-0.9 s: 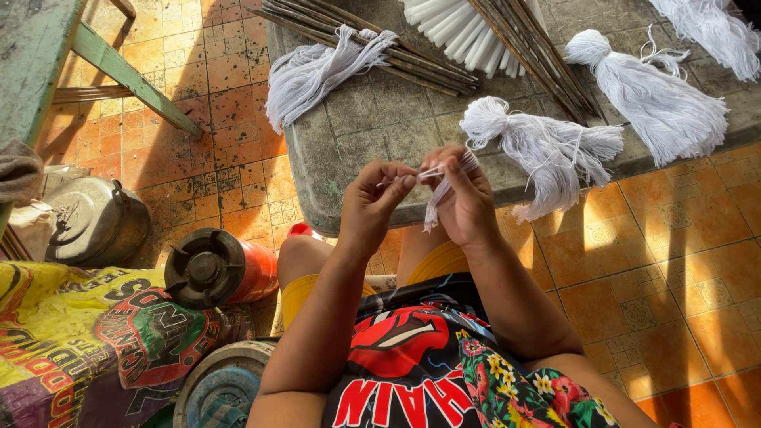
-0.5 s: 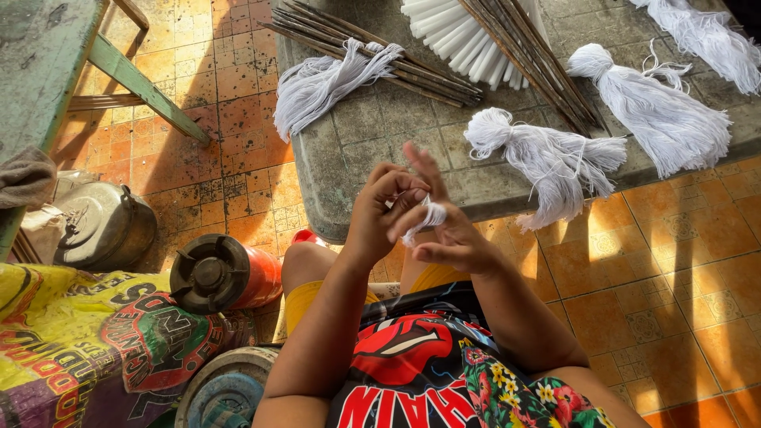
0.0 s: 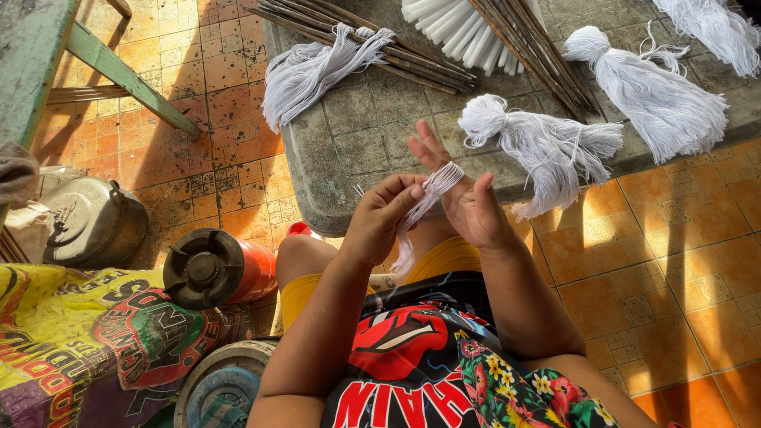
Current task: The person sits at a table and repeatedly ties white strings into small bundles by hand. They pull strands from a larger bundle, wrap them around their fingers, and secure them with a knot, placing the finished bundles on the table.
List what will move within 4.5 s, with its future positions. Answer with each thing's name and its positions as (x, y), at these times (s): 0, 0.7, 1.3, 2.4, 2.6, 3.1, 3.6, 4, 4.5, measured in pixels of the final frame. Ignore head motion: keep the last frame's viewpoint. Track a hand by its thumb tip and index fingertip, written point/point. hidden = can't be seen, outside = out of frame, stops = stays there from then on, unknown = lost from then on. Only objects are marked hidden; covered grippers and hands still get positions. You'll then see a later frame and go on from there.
small bunch of white strings: (430, 193) (427, 192) (428, 187) (429, 181) (429, 180) (424, 179) stops
left hand: (423, 185)/(428, 184) (416, 191)/(419, 195) (410, 185)/(416, 195) (420, 195)/(416, 197) (417, 189)/(415, 195) (425, 190)/(421, 190) (409, 179)/(412, 194) (415, 177)/(416, 189) (422, 189)/(418, 195)
right hand: (492, 173)/(412, 141) (438, 177)/(410, 150) (429, 181)/(412, 147) (427, 184)/(412, 150) (437, 179)/(410, 146) (443, 181)/(404, 147) (429, 182)/(403, 149) stops

